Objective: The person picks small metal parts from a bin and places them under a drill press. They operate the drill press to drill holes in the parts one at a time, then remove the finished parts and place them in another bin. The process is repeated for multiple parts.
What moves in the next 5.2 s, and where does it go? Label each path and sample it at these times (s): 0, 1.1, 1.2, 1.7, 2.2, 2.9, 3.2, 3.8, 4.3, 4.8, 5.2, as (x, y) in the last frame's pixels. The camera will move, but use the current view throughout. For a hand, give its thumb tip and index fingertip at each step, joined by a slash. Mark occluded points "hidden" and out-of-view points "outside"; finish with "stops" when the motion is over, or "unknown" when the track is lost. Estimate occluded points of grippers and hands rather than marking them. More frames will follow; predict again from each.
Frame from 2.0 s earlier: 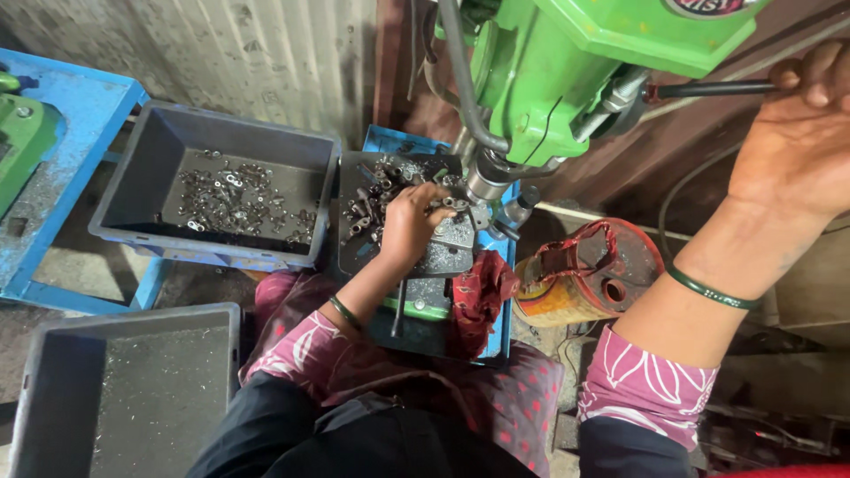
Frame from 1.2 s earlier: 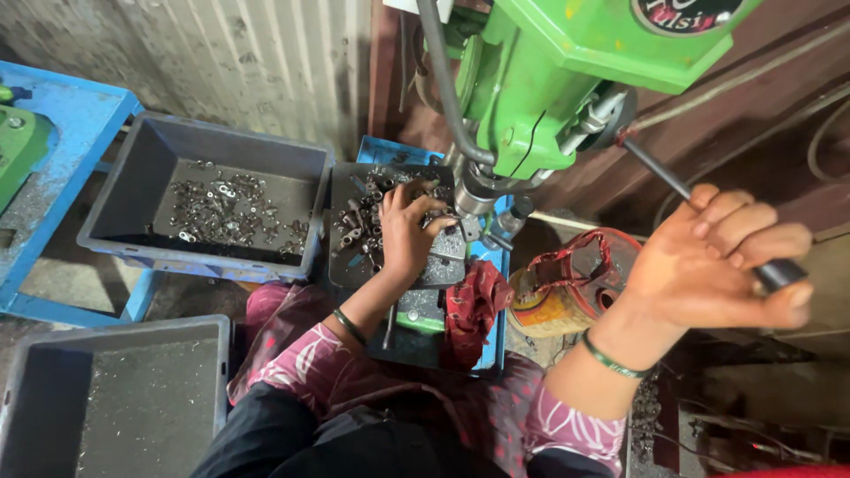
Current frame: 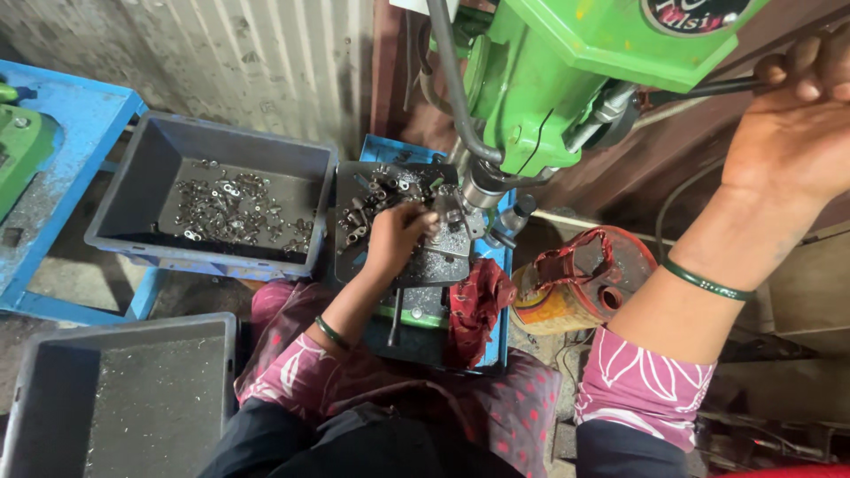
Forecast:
black drill press feed lever: (754, 84) (726, 180) (703, 206) (699, 207) (731, 85) (737, 91) (740, 91) (733, 158) (696, 209) (746, 107) (741, 90)
small metal ring lug: hidden hidden hidden hidden hidden (354, 228) (445, 211) (454, 211) (452, 211) stops
left hand: (434, 215)/(431, 219) (448, 217)/(445, 206) (447, 217)/(445, 206) (444, 218)/(445, 207) (398, 202)/(404, 192) (363, 235)/(353, 228) (436, 221)/(429, 208) (451, 221)/(444, 208) (450, 222)/(441, 209) (445, 210)/(432, 215) (439, 222)/(437, 206)
right hand: outside/(814, 112) (843, 245)/(763, 236) (819, 274)/(744, 258) (808, 291)/(733, 268) outside/(792, 131) outside/(786, 131) outside/(794, 130) (842, 229)/(769, 224) (809, 289)/(731, 265) outside/(811, 154) (849, 86)/(813, 118)

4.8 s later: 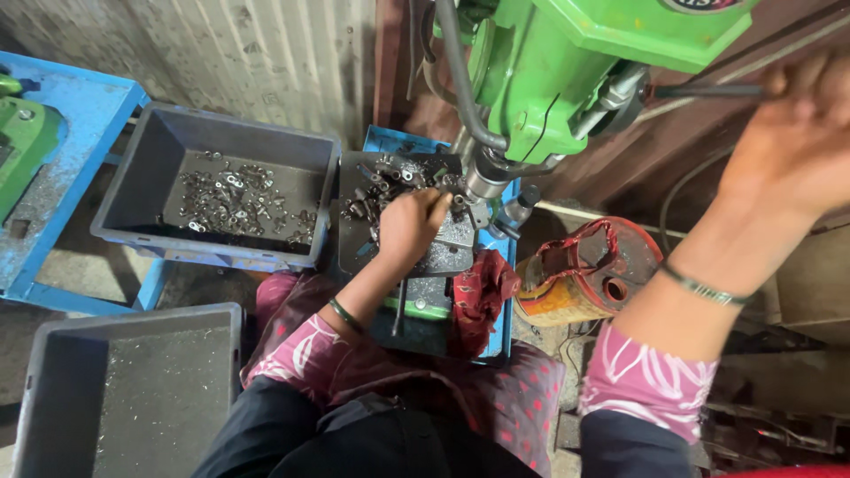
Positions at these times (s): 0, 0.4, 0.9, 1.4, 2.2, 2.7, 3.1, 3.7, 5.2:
black drill press feed lever: (757, 92) (752, 75) (753, 103) (741, 120) (710, 188) (733, 77) (735, 79) (749, 75) (706, 191)
small metal ring lug: hidden hidden hidden hidden hidden hidden hidden (398, 189) (458, 200)
left hand: (449, 200)/(436, 205) (442, 212)/(440, 195) (436, 223)/(441, 205) (444, 221)/(450, 194) (432, 221)/(445, 193) (315, 184)/(289, 162) (390, 214)/(384, 198) (393, 200)/(393, 183) (441, 226)/(449, 196)
right hand: outside/(823, 140) outside/(826, 103) outside/(802, 135) outside/(788, 181) (823, 278)/(743, 247) outside/(772, 112) outside/(769, 111) outside/(793, 112) (816, 288)/(737, 253)

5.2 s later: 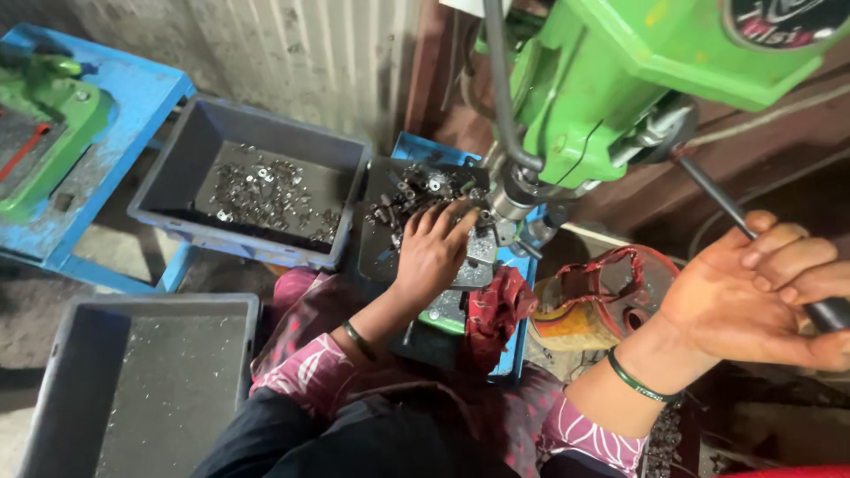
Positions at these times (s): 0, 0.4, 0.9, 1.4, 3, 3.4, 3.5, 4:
black drill press feed lever: (749, 231) (760, 225) (820, 114) (819, 116) hidden hidden hidden (792, 109)
left hand: (464, 239)/(475, 210) (468, 235)/(467, 207) (468, 221)/(461, 211) (468, 236)/(463, 225) (426, 222)/(430, 217) (397, 216)/(390, 199) (413, 218)/(402, 205) (424, 203)/(418, 190)
right hand: outside/(779, 299) outside/(804, 283) outside outside unknown

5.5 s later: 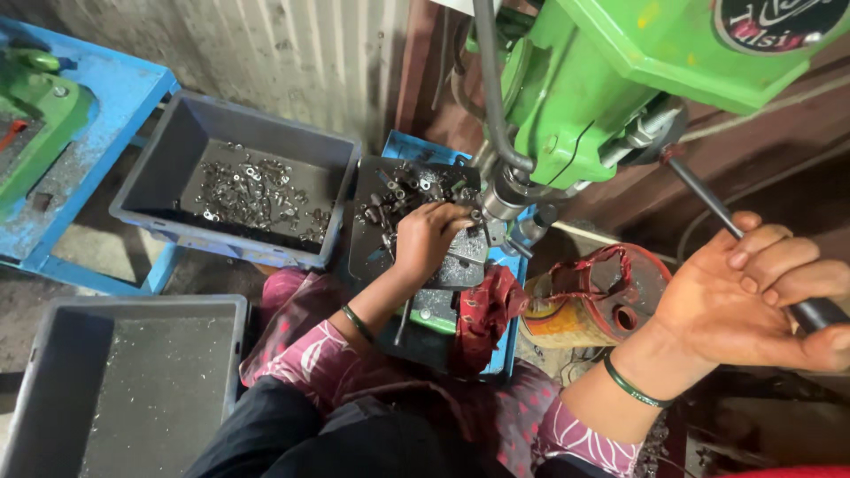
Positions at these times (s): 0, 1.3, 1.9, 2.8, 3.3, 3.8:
black drill press feed lever: (738, 234) (794, 148) (734, 236) (775, 170) (796, 136) (794, 138)
left hand: (470, 222)/(465, 212) (462, 228)/(467, 210) (456, 237)/(462, 198) (393, 203)/(377, 180) (417, 241)/(415, 226) (464, 222)/(453, 202)
right hand: outside/(766, 299) outside/(839, 202) (849, 344)/(762, 297) unknown

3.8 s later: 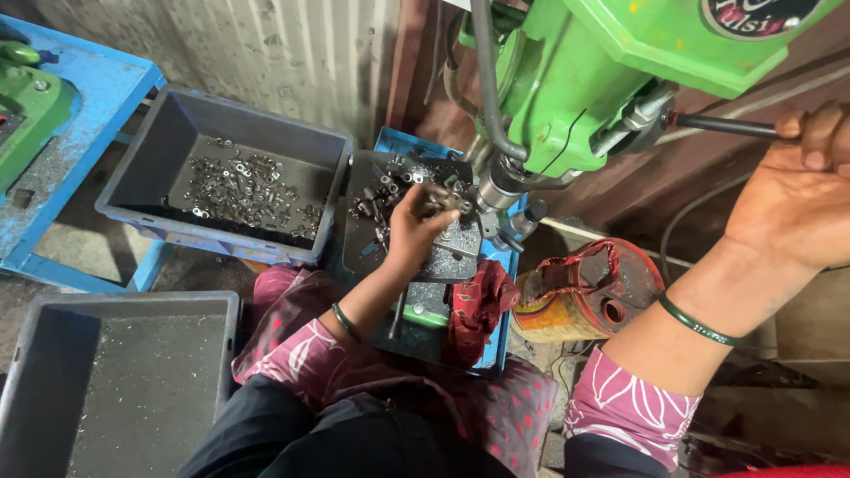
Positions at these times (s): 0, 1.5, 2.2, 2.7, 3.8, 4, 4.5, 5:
black drill press feed lever: (773, 130) (720, 221) (776, 110) (781, 112) (721, 219) (717, 219) (755, 191) (774, 121)
left hand: (457, 216)/(446, 196) (459, 224)/(453, 207) (447, 217)/(446, 208) (451, 223)/(452, 212) (447, 224)/(459, 202) (447, 222)/(459, 200) (444, 220)/(444, 198) (391, 199)/(385, 178)
right hand: outside/(840, 176) (835, 312)/(753, 281) outside outside (829, 315)/(750, 280) (823, 314)/(746, 281) outside/(799, 239) outside/(837, 156)

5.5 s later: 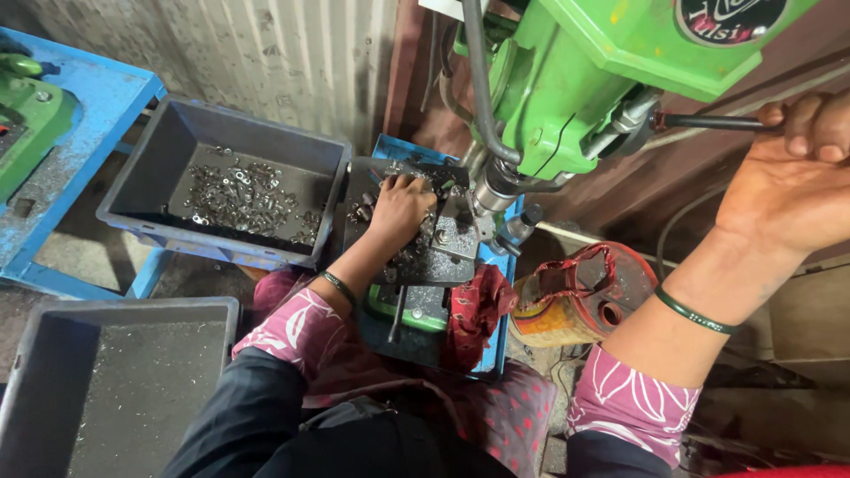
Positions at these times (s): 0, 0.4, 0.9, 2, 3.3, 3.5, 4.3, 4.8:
black drill press feed lever: (762, 123) (763, 127) (763, 128) (707, 219) (762, 107) (760, 114) (707, 219) hidden
small metal ring lug: hidden (422, 190) (461, 208) (464, 211) (466, 218) (464, 213) (465, 213) (458, 216)
left hand: (422, 207)/(429, 206) (426, 195)/(420, 180) (459, 216)/(451, 205) (444, 229)/(457, 207) (458, 228)/(457, 211) (460, 246)/(461, 214) (451, 245)/(457, 210) (445, 225)/(441, 211)
right hand: outside/(825, 159) outside/(825, 162) outside/(818, 166) (808, 307)/(736, 277) outside/(818, 129) outside/(813, 148) (811, 319)/(735, 274) unknown

